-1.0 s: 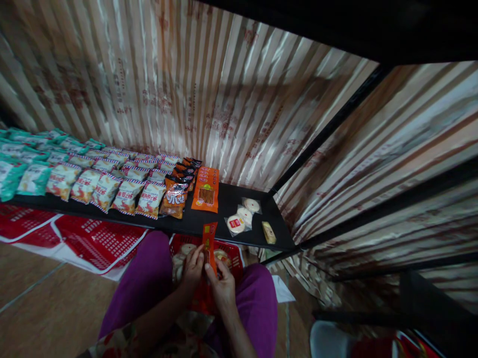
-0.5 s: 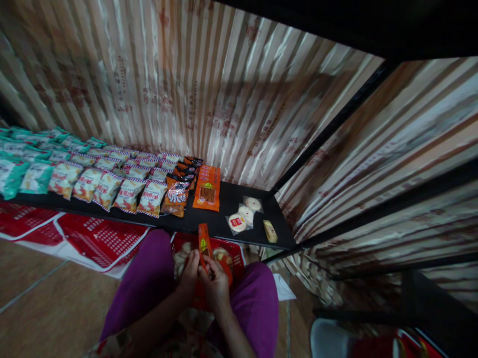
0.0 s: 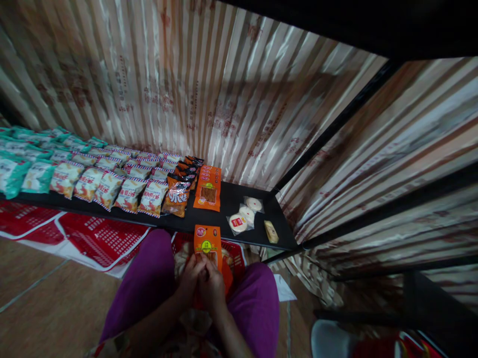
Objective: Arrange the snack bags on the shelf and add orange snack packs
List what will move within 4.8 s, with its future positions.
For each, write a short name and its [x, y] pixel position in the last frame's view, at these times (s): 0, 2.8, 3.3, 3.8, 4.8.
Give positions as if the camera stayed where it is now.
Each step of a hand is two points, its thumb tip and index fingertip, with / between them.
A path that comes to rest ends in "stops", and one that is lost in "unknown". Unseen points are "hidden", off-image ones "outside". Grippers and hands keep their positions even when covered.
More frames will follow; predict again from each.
orange snack pack with clear window: [208, 259] [206, 249] [207, 240] [207, 236] [208, 226]
left hand: [207, 258]/[206, 258] [200, 236]/[200, 239] [202, 231]/[200, 233] unknown

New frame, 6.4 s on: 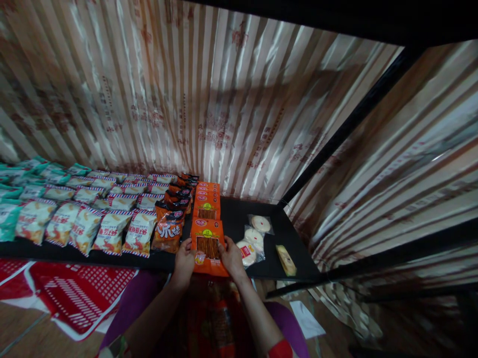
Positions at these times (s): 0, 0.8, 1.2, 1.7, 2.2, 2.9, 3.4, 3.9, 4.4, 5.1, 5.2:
orange snack pack with clear window: [208, 246] [208, 239] [208, 235] [208, 231] [208, 226] stops
left hand: [197, 250]/[195, 240] [196, 245]/[195, 235] [196, 242]/[194, 231] [195, 239]/[194, 227] [196, 232]/[194, 222] [199, 230]/[199, 223] [200, 232]/[201, 224] [210, 225]/[214, 218] stops
right hand: [222, 244]/[222, 237] [221, 237]/[221, 232] [221, 233]/[222, 227] [220, 230]/[222, 224] [220, 225]/[221, 220] [219, 222]/[220, 218] stops

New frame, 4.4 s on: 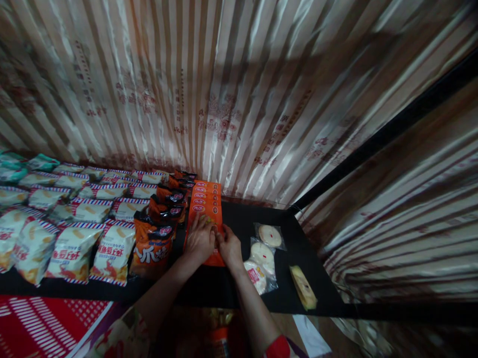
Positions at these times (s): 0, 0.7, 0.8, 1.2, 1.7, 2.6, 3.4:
right hand: [219, 233]/[222, 225] [219, 232]/[221, 226] [219, 232]/[221, 226] [219, 232]/[221, 226] [219, 235]/[222, 228] [217, 223]/[216, 213] [217, 222]/[217, 213]

